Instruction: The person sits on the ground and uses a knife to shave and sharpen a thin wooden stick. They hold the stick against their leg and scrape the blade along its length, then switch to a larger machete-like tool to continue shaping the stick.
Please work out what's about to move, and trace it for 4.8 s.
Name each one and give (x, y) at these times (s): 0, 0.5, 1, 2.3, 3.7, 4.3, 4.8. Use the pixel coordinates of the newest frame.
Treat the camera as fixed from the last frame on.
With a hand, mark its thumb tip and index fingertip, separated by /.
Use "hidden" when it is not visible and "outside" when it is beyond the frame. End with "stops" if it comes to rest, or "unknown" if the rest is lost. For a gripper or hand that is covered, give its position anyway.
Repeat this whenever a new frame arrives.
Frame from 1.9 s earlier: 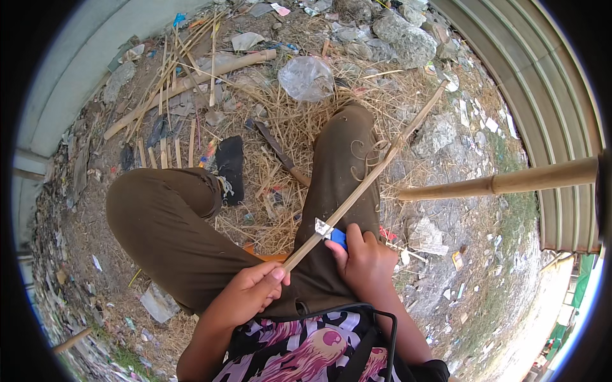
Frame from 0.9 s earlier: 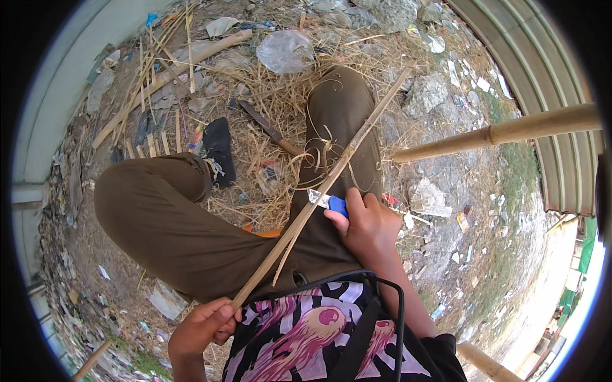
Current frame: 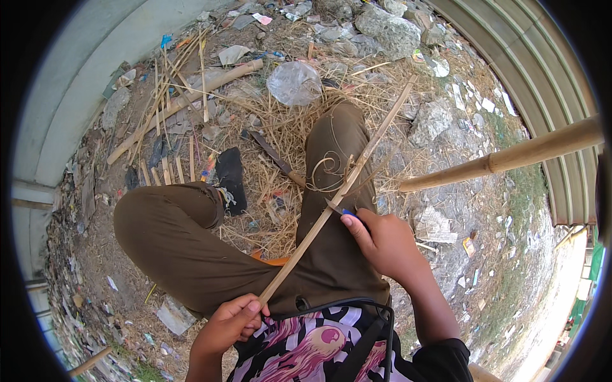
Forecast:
thin bamboo stick: (323, 219) (329, 187) (334, 185) (316, 227) (312, 232) (319, 216) (326, 204)
left hand: (256, 302)/(265, 315) (287, 245)/(291, 249) (302, 229)/(306, 231) (257, 302)/(258, 293) (260, 302)/(253, 302) (276, 253)/(272, 267) (299, 235)/(289, 250)

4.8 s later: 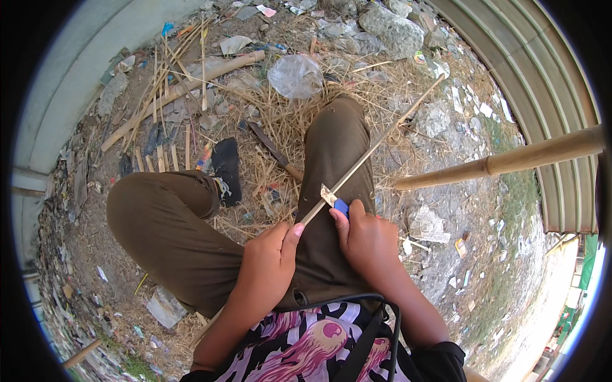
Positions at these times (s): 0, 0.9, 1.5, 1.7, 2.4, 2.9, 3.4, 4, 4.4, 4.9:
thin bamboo stick: (328, 197) (310, 223) (340, 185) (345, 182) (321, 210) (308, 225) (341, 185) (334, 190) (338, 188) (323, 210)
left hand: (299, 227)/(288, 242) (248, 298)/(242, 317) (303, 225)/(301, 238) (304, 218)/(306, 237) (253, 279)/(250, 290) (245, 297)/(243, 304) (330, 225)/(318, 206) (300, 239)/(299, 245) (303, 236)/(300, 242) (277, 276)/(276, 281)

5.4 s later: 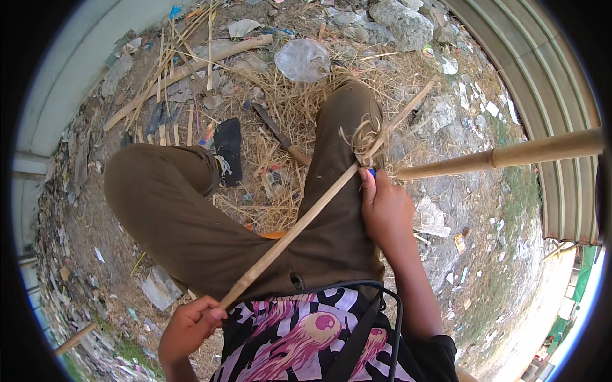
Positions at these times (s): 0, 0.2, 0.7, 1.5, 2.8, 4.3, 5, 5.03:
thin bamboo stick: (311, 215) (306, 216) (339, 165) (318, 199) (305, 224) (296, 214) (331, 180) (329, 180)
blue utility knife: (371, 173) (370, 175) (351, 180) (360, 181) (375, 176) (352, 183) (347, 188) (347, 187)
left hand: (222, 310)/(224, 317) (212, 305)/(216, 312) (304, 207)/(299, 208) (256, 274)/(252, 273) (219, 308)/(215, 308) (204, 298)/(201, 290) (284, 219)/(282, 208) (284, 220)/(282, 209)
right hand: (354, 184)/(372, 196) (360, 179)/(377, 193) (344, 188)/(365, 198) (353, 185)/(373, 195) (363, 180)/(381, 193) (341, 189)/(364, 199) stops

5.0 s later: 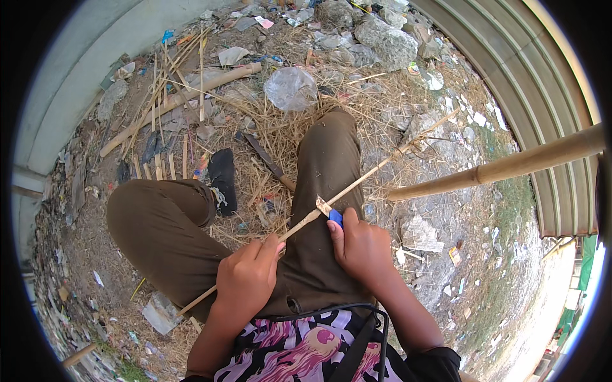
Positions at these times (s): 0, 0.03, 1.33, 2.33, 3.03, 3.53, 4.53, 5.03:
thin bamboo stick: (318, 212) (317, 213) (308, 217) (300, 230) (291, 238) (320, 210) (297, 236) (318, 209)
blue utility knife: (335, 218) (336, 216) (336, 212) (341, 214) (348, 206) (335, 212) (351, 206) (334, 212)
left hand: (277, 251)/(275, 241) (277, 252)/(274, 242) (259, 259)/(258, 247) (251, 278)/(247, 261) (221, 296)/(219, 285) (283, 253)/(278, 252) (212, 308)/(213, 307) (264, 260)/(249, 278)
right hand: (331, 222)/(351, 229) (332, 222)/(351, 228) (331, 219)/(351, 226) (334, 221)/(351, 228) (342, 213)/(358, 222) (329, 217)/(350, 226) (341, 214)/(360, 223) (328, 218)/(350, 226)

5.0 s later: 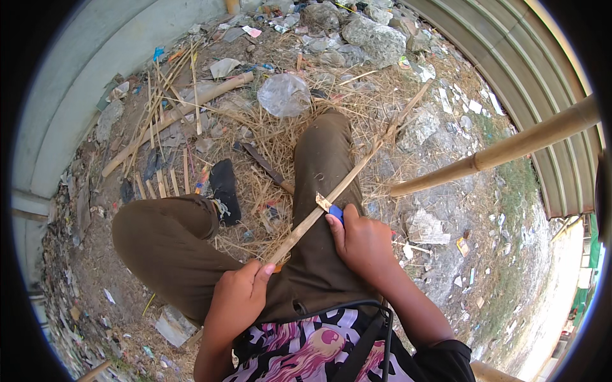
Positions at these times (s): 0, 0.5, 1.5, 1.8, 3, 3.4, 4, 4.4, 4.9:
thin bamboo stick: (318, 212) (321, 211) (313, 229) (309, 220) (133, 143) (145, 94) (161, 82) (168, 55) (148, 20)
blue utility knife: (335, 213) (331, 221) (327, 234) (330, 214) (280, 204) stops
machete with wooden handle: (270, 169) (270, 169) (270, 169) (270, 169) (271, 162) (298, 89) (216, 61) (214, 87) (220, 75)
left hand: (269, 266)/(256, 284) (272, 268)/(263, 294) (254, 303)/(246, 324) (262, 291)/(251, 300) (112, 145)/(93, 163) (149, 57)/(131, 82) (155, 45)/(137, 78) (170, 18)/(143, 44) unknown
right hand: (329, 219)/(352, 226) (323, 229)/(349, 231) (316, 238)/(345, 237) (323, 222)/(347, 221) (283, 178)/(293, 182) (306, 115)/(316, 133) (229, 123)/(238, 133) (237, 123)/(247, 132) (235, 113)/(244, 126)

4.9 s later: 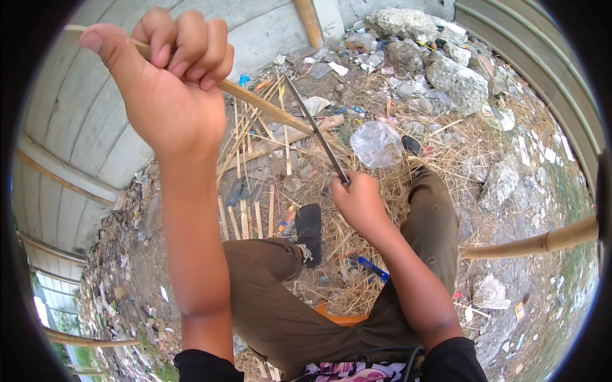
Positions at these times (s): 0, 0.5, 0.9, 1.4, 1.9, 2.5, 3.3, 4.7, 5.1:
thin bamboo stick: (247, 96) (225, 121) (225, 116) (228, 118) (250, 102) (180, 165) (168, 175) (185, 156) (190, 149)
machete with wooden handle: (318, 134) (336, 117) (320, 141) (330, 99) (346, 139) (319, 152) (297, 197) (330, 143) (329, 150)
left hand: (75, 52)/(162, 60) (76, 88)/(137, 94) (81, 77)/(139, 88) (81, 83)/(138, 92) (89, 65)/(153, 78) unknown
right hand: (333, 176)/(341, 188) (340, 166)/(341, 184) (330, 184)/(333, 194) (332, 157)/(336, 175) (335, 171)/(339, 179) (327, 202)/(336, 212) (327, 232)/(333, 242) (338, 199)/(342, 211) (335, 201)/(342, 215)

